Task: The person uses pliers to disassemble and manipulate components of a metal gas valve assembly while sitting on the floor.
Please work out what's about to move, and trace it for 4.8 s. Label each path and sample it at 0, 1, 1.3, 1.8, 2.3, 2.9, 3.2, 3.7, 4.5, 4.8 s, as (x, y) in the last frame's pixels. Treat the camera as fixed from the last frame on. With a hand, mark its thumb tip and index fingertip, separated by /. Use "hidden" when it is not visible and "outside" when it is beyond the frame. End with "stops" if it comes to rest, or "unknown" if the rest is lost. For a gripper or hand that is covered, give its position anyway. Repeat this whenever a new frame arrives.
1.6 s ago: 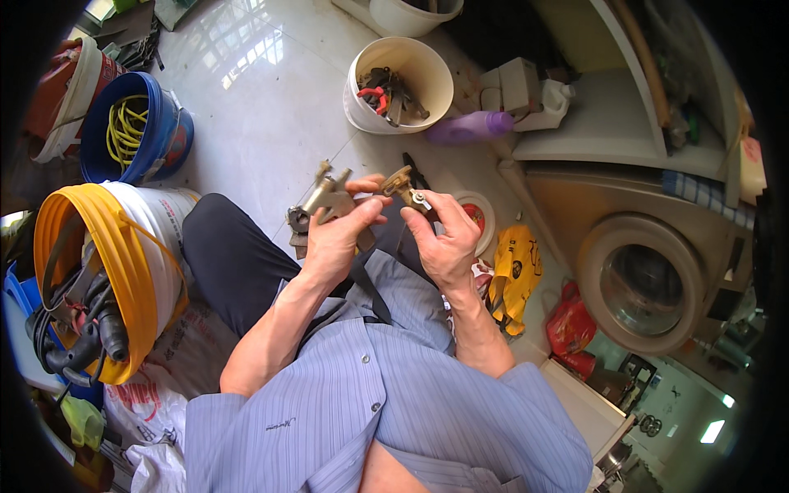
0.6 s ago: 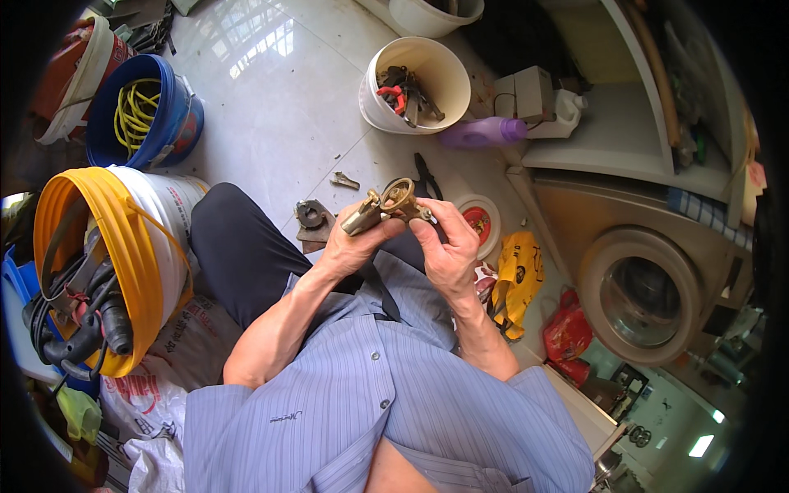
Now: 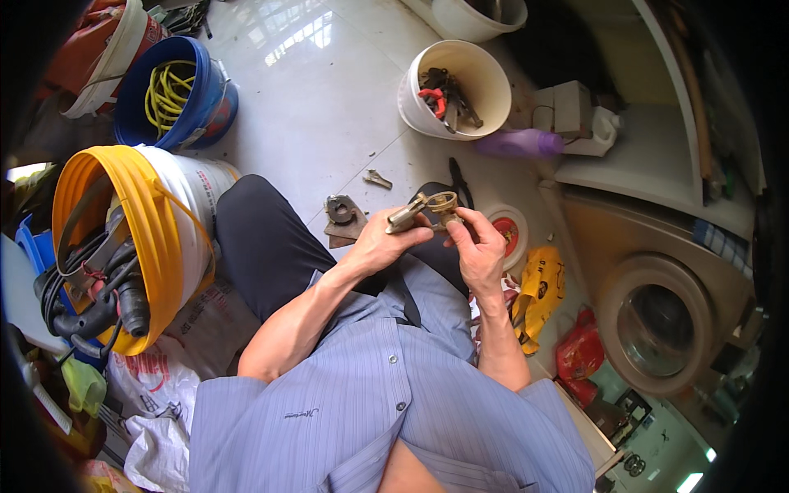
brass gas valve assembly with thin tube: (444, 207) (419, 194) (402, 187) (401, 193) (411, 189) (406, 204) (404, 208) (408, 215) stops
silver T-shaped metal valve part: (406, 213) (336, 153) stops
pliers with black and yellow handles: (460, 181) (460, 181) (458, 181) (463, 187) (470, 221) (455, 239) (449, 241) (449, 246) stops
left hand: (428, 233)/(424, 230) (409, 181)/(410, 185) (407, 190)/(407, 201) (403, 201)/(405, 209) (415, 204)/(412, 195) (407, 219)/(403, 203) (405, 222)/(401, 204) (410, 228)/(406, 214) (408, 234)/(405, 215) (410, 237)/(409, 218)
right hand: (451, 223)/(452, 210) (431, 202)/(428, 196) (459, 190)/(470, 181) (462, 201)/(467, 197) (465, 241)/(465, 253) (466, 266)/(471, 260) (462, 264)/(465, 251) (460, 271)/(461, 253) stops

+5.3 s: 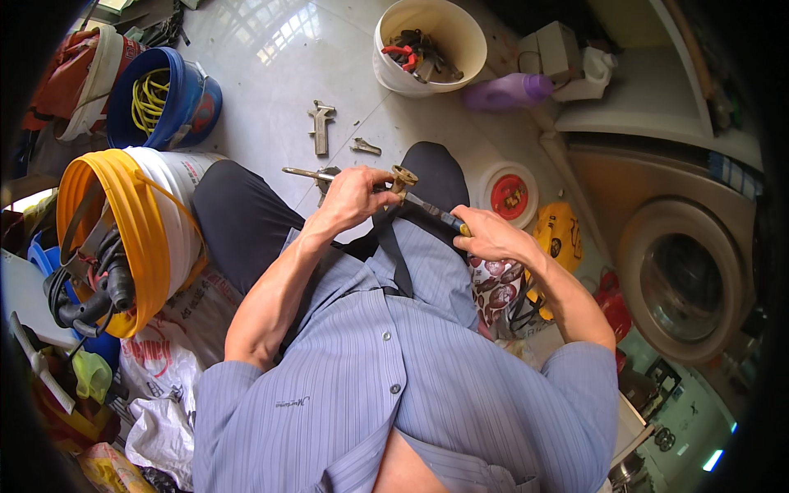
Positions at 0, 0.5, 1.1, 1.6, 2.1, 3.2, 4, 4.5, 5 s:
brass gas valve assembly with thin tube: (401, 181) (405, 183) (398, 204) (400, 178) (407, 183) (401, 183) (389, 163) stops
pliers with black and yellow handles: (441, 214) (446, 221) (443, 208) (449, 216) (455, 211) (447, 211) (464, 154) stops
left hand: (397, 200)/(397, 179) (415, 189)/(405, 191) (404, 189)/(385, 215) (403, 178)/(397, 187) (405, 190)/(405, 181) (402, 186)/(393, 188) (391, 168)/(395, 173) (391, 173)/(394, 167) (392, 176)/(389, 170)
right hand: (460, 243)/(457, 217) (468, 248)/(456, 222) (471, 209)/(463, 187) (468, 248)/(458, 235) (471, 243)/(469, 235) (470, 231)/(459, 207) (460, 161)/(470, 155) (406, 168)/(415, 175) (408, 171)/(413, 176)

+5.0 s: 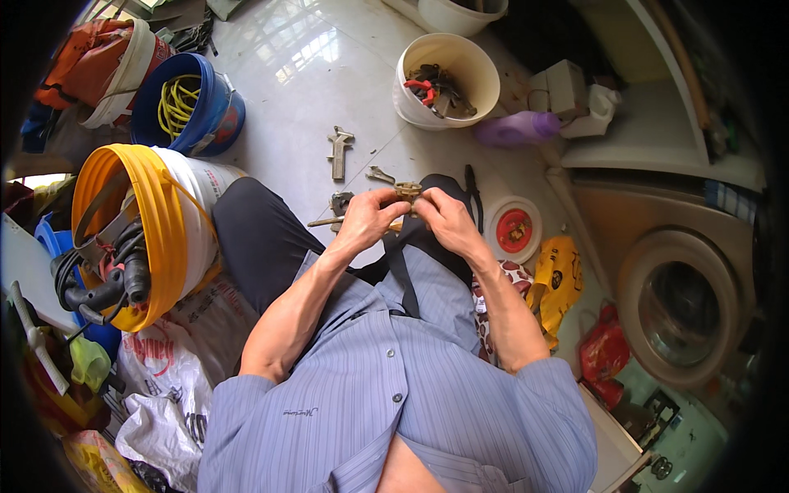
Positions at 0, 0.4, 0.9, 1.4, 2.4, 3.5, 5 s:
brass gas valve assembly with thin tube: (407, 194) (407, 191) (404, 188) (405, 191) (403, 192) (401, 190) (332, 138)
left hand: (406, 204)/(403, 198) (406, 202)/(405, 196) (400, 201)/(399, 192) (401, 202)/(400, 193) (401, 204)/(400, 195) (397, 202)/(397, 195) (333, 142)/(341, 148)
right hand: (421, 200)/(425, 205) (422, 196)/(427, 203) (422, 200)/(424, 203) (423, 193)/(425, 204) (420, 201)/(423, 206) (419, 199)/(418, 203) (365, 181)/(366, 180)

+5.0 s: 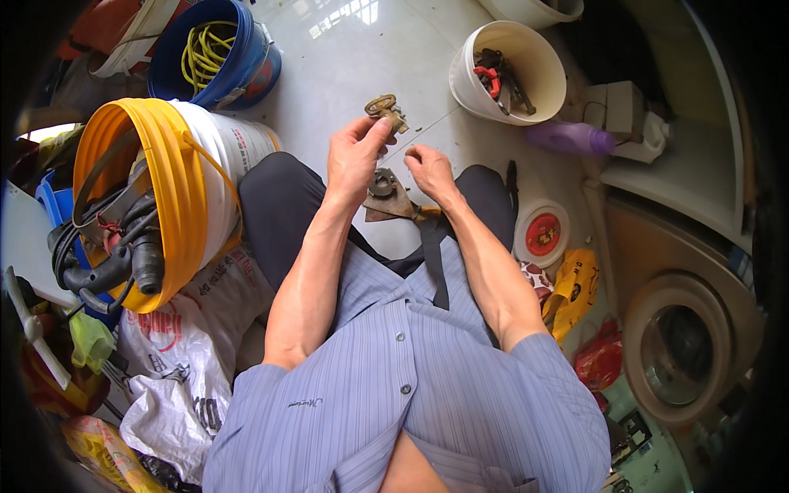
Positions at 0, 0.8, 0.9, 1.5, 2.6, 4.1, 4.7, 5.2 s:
brass gas valve assembly with thin tube: (386, 115) (383, 120) (385, 120) (395, 119) (447, 173) (440, 159) (442, 170) (445, 183)
pliers with black and yellow handles: (519, 192) (519, 192) (519, 192) (519, 192) (519, 192) (534, 189) (498, 224) (492, 226)
left hand: (387, 119)/(393, 126) (386, 127)/(392, 137) (386, 127)/(392, 137) (402, 134)/(407, 138) (445, 188)/(440, 183) (441, 169)/(441, 171) (442, 186)/(438, 184) (440, 198)/(435, 190)
right hand: (405, 160)/(405, 158) (411, 173)/(405, 170) (413, 172)/(406, 169) (461, 149)/(458, 144) (465, 185)/(471, 184) (520, 205)/(520, 210) (507, 257)/(504, 244) (509, 255)/(504, 230)

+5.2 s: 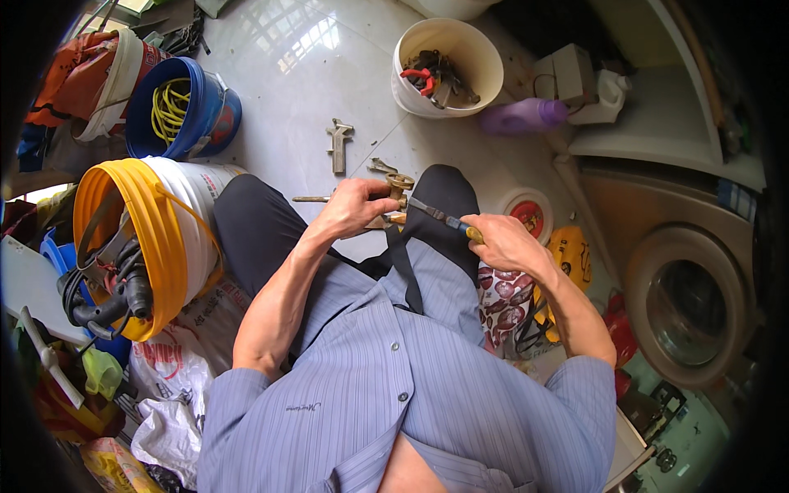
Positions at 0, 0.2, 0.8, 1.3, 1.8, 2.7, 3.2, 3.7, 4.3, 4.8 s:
brass gas valve assembly with thin tube: (398, 189) (401, 190) (408, 199) (415, 201) (424, 191) (413, 193) (421, 179) (413, 174) (417, 185) (427, 163)
pliers with black and yellow handles: (449, 219) (448, 222) (452, 214) (461, 214) (468, 203) (463, 203) (460, 202) (459, 197) (465, 200) (462, 204)
left hand: (394, 204)/(391, 197) (396, 205)/(393, 198) (405, 192)/(394, 205) (414, 207)/(411, 185) (408, 206)/(419, 175) (417, 180)/(402, 187) (422, 176)/(411, 156) (408, 189)/(411, 165) (426, 184)/(415, 177) (409, 188)/(426, 150)
right hand: (476, 245)/(467, 222) (477, 245)/(467, 221) (486, 224)/(482, 209) (488, 236)/(484, 215) (490, 233)/(487, 215) (493, 221)/(488, 200) (489, 224)/(483, 202) (486, 221)/(480, 200) (484, 222)/(480, 202) (481, 233)/(476, 212)

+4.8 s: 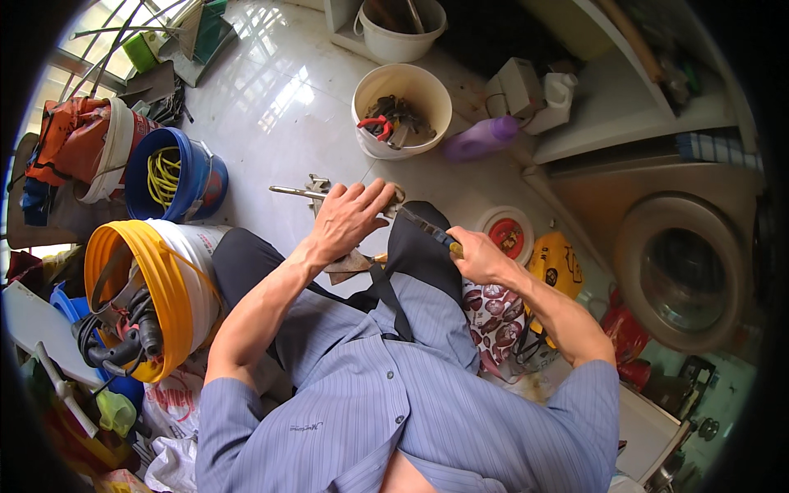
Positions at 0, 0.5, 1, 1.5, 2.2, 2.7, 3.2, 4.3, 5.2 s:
brass gas valve assembly with thin tube: (393, 200) (403, 215) (389, 219) (398, 206) (364, 197) (372, 215) (386, 219) hidden hidden
pliers with black and yellow handles: (434, 232) (448, 227) (438, 239) (444, 237) (459, 235) (415, 233) (422, 255) hidden hidden
left hand: (382, 225)/(390, 188) (392, 242)/(412, 196) (395, 192)/(394, 223) (397, 226)/(395, 213) (378, 203)/(369, 205) (379, 228)/(376, 229) (380, 240)/(378, 216) (641, 336)/(626, 319) (663, 344)/(657, 342)
right hand: (456, 255)/(448, 237) (468, 250)/(463, 229) (469, 255)/(462, 234) (456, 262)/(453, 241) (455, 251)/(463, 246) (474, 265)/(461, 263) (538, 338)/(553, 335) outside (679, 428)/(670, 426)

